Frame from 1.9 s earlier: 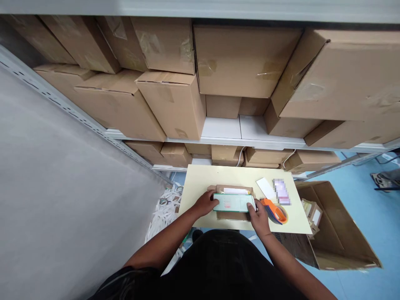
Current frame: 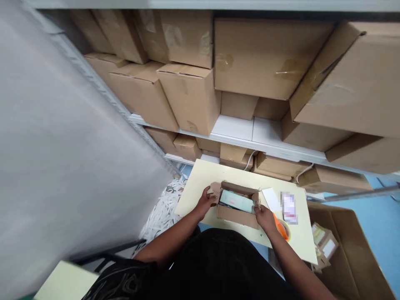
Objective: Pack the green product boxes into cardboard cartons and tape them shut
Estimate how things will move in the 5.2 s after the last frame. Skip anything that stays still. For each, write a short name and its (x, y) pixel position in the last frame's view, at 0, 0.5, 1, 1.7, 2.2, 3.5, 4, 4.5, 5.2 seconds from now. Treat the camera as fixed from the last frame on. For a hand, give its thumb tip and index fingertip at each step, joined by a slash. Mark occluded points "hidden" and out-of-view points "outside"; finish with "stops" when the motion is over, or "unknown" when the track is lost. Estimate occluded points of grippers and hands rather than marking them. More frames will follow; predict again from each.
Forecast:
pale green product box: (237, 202) (207, 218) outside outside outside outside outside outside (200, 243)
small open cardboard carton: (238, 205) (211, 221) outside outside outside outside outside outside (206, 246)
crumpled white paper wad: hidden hidden hidden hidden hidden hidden outside outside (207, 249)
left hand: (216, 196)/(211, 187) (194, 240)/(192, 230) outside unknown
right hand: (255, 206)/(254, 210) (225, 208)/(228, 209) (153, 291)/(164, 285) outside outside outside outside outside (229, 247)/(231, 256)

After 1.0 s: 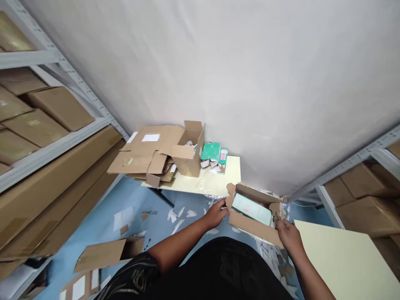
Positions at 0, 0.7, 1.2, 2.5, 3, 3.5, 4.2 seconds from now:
pale green product box: (252, 209) (212, 182) (201, 176) (197, 179) (203, 176) (240, 196) (314, 260)
small open cardboard carton: (254, 214) (214, 185) (202, 179) (196, 182) (199, 186) (239, 202) (316, 269)
crumpled white paper wad: hidden hidden hidden (177, 128) (197, 173) (243, 204) (315, 272)
left hand: (230, 211)/(235, 203) (181, 158)/(184, 156) unknown
right hand: (277, 220)/(275, 227) (229, 179)/(230, 187) (217, 173)/(218, 180) (211, 182)/(211, 189) (216, 187)/(214, 193) (258, 223)/(253, 230) outside

